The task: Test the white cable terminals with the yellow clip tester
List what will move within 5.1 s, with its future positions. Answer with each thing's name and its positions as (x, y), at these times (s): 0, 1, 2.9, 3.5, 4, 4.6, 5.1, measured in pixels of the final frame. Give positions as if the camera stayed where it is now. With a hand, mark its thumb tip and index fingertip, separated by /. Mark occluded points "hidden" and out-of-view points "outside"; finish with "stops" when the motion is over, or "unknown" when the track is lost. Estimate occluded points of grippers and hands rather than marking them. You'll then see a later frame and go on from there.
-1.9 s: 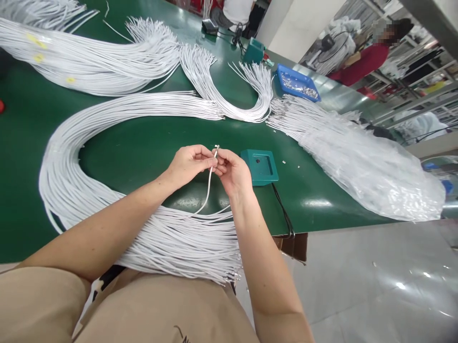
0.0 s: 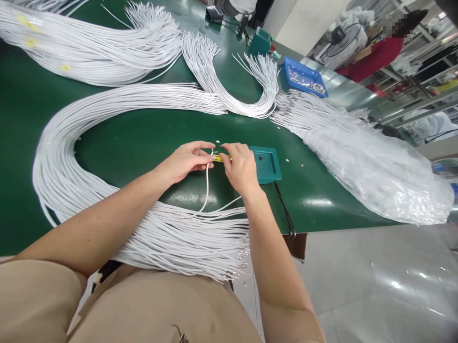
teal tester box with yellow clip: (263, 165) (263, 165) (254, 171) (273, 169) (289, 180) stops
single white cable: (208, 181) (205, 185) (214, 195) (214, 195) (214, 195) (214, 195) (224, 194)
left hand: (215, 159)/(216, 148) (209, 164)/(212, 155) (70, 239)/(86, 223) (91, 278)/(104, 262) (115, 268)/(124, 244) (204, 234)/(197, 199) (208, 233)/(194, 223)
right hand: (223, 153)/(220, 152) (226, 160)/(225, 157) (254, 182)/(260, 147) (270, 160)/(273, 150) (281, 230)/(274, 227) (253, 254)/(247, 248) (253, 249)/(247, 242)

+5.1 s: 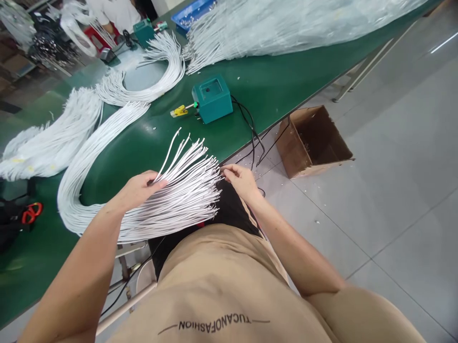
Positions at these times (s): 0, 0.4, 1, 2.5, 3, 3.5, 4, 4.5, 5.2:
single white cable: hidden (291, 228) (214, 174) hidden (182, 161) (148, 154) (116, 162) (117, 172) (117, 170)
right hand: (225, 171)/(218, 170) (222, 167)/(219, 172) (221, 167)/(220, 172) (212, 163)/(217, 163) (187, 153)/(191, 153) (153, 124)/(164, 127) (106, 154)/(120, 158) (110, 158)/(118, 163) (110, 161)/(102, 159)

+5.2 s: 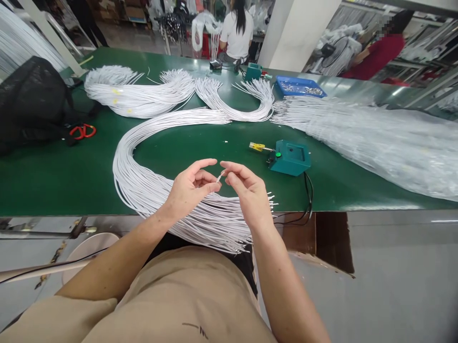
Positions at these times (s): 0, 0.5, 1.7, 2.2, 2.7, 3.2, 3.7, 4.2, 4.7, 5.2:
teal tester box with yellow clip: (291, 157) (291, 157) (291, 157) (284, 155) (257, 147) (259, 144) stops
single white cable: (219, 178) (217, 177) (224, 161) (222, 162) (222, 162) (223, 167) (222, 171) (222, 173) stops
left hand: (222, 184)/(217, 162) (219, 183)/(223, 164) (233, 138)/(236, 129) (225, 141)/(223, 133) (225, 141)/(226, 134) (223, 147)/(225, 141) (220, 151)/(223, 145) (220, 153)/(222, 148) stops
right hand: (229, 173)/(221, 166) (224, 176)/(221, 177) (247, 137)/(247, 135) (278, 165)/(271, 142) (245, 159)/(238, 142) (229, 144)/(229, 146) (236, 151)/(235, 150) (237, 150)/(236, 151) (237, 151)/(235, 151) (244, 155)/(241, 151)

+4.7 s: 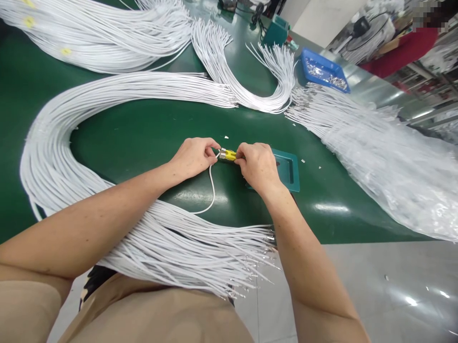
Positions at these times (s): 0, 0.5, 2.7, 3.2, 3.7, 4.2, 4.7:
teal tester box with yellow clip: (281, 171) (281, 171) (271, 172) (313, 198) (327, 195) stops
long bundle of white cables: (47, 148) (47, 148) (47, 148) outside outside hidden hidden
right hand: (239, 158)/(237, 159) (250, 174)/(248, 168) (272, 189)/(284, 164) (315, 200)/(325, 180) (161, 272)/(178, 255) unknown

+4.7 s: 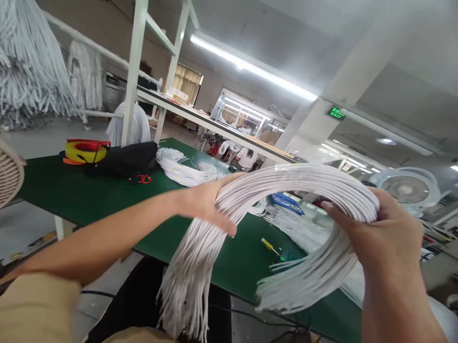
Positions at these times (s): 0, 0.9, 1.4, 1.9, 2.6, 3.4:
teal tester box with yellow clip: (292, 262) (292, 262) (292, 262) (292, 262) (280, 261) (256, 239)
long bundle of white cables: (297, 178) (177, 224) (172, 228) (170, 200) (166, 197) (176, 196)
left hand: (239, 233)/(255, 177) (176, 197)/(176, 194) (190, 211)/(189, 192) unknown
right hand: (324, 201)/(341, 188) (198, 237)/(192, 229) (205, 252)/(198, 234) (179, 228)/(180, 213) (275, 263)/(276, 242) (253, 259)/(242, 234)

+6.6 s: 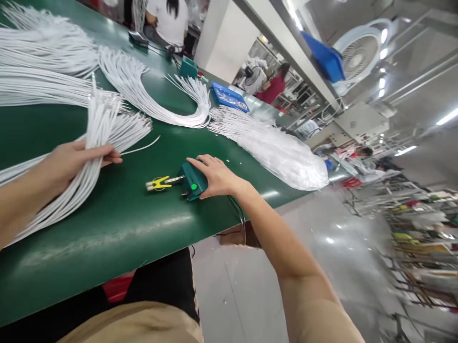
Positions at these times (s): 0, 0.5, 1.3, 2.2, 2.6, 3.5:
teal tester box with yellow clip: (198, 179) (179, 175) (177, 161) stops
long bundle of white cables: (7, 143) outside hidden outside outside outside
single white cable: hidden hidden (98, 187) (98, 194) (101, 197) (112, 194)
left hand: (117, 148)/(116, 153) (115, 140)/(117, 140) (114, 152)/(104, 153) (114, 159)/(94, 156) (118, 163)/(100, 159) (113, 161)/(111, 144)
right hand: (201, 198)/(187, 160) (182, 193)/(165, 154) (99, 138)/(105, 147) (108, 149)/(125, 160) (110, 136)/(116, 159) (113, 151)/(112, 160)

